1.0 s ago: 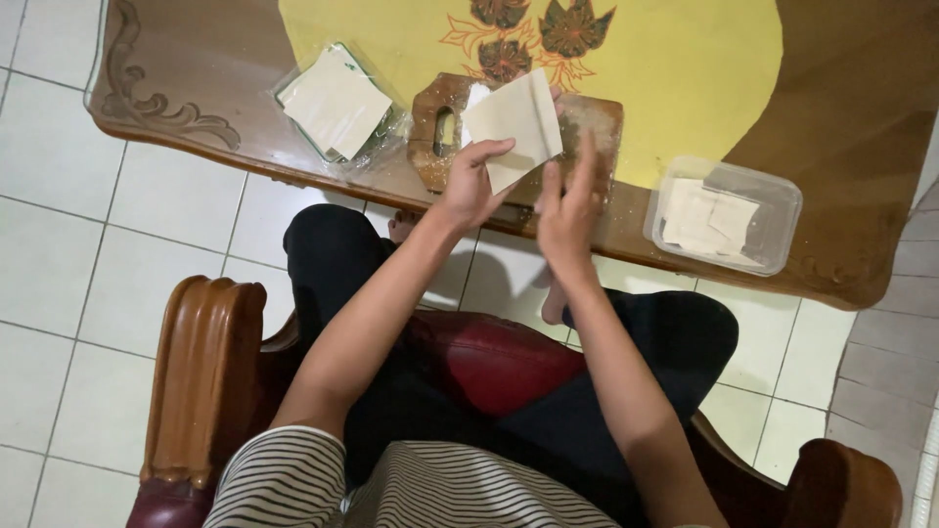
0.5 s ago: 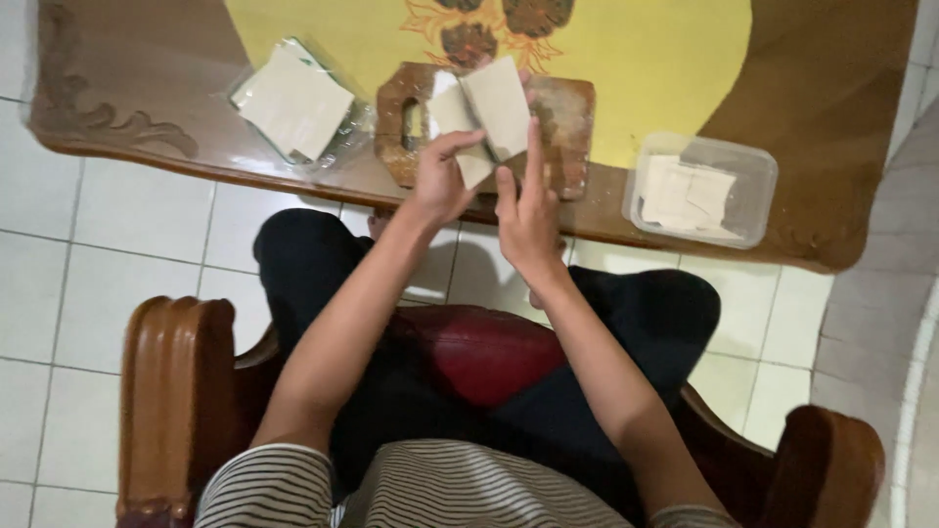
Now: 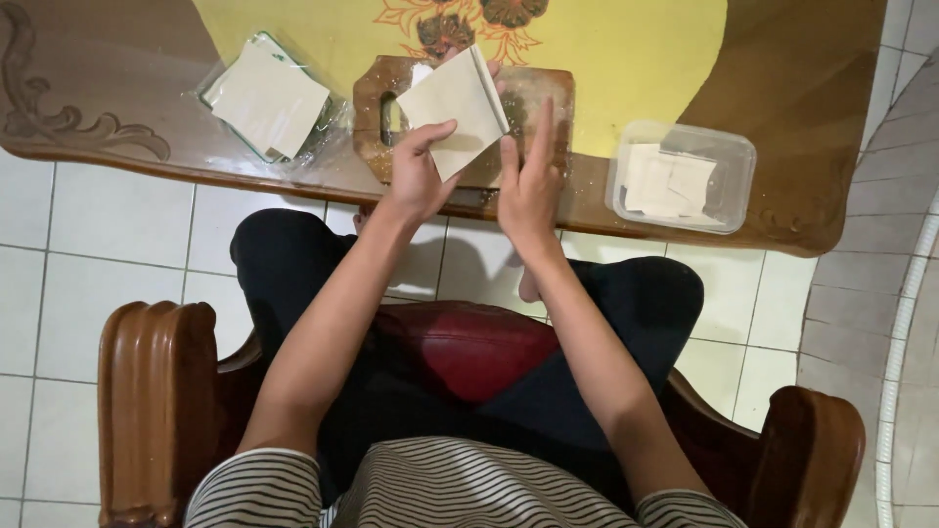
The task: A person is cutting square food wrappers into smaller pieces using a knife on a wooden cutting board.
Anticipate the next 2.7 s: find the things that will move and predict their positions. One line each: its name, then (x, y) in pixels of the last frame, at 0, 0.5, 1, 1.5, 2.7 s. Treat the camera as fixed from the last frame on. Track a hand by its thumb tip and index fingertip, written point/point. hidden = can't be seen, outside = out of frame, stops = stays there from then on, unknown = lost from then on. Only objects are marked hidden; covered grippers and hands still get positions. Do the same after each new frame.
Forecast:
left hand: (461, 125)/(459, 51) (450, 127)/(472, 110) (455, 121)/(479, 75) (456, 121)/(486, 71) (449, 116)/(454, 96)
right hand: (511, 137)/(549, 95) (477, 162)/(507, 114) (502, 142)/(535, 101) (487, 156)/(523, 109) (535, 122)/(580, 88)

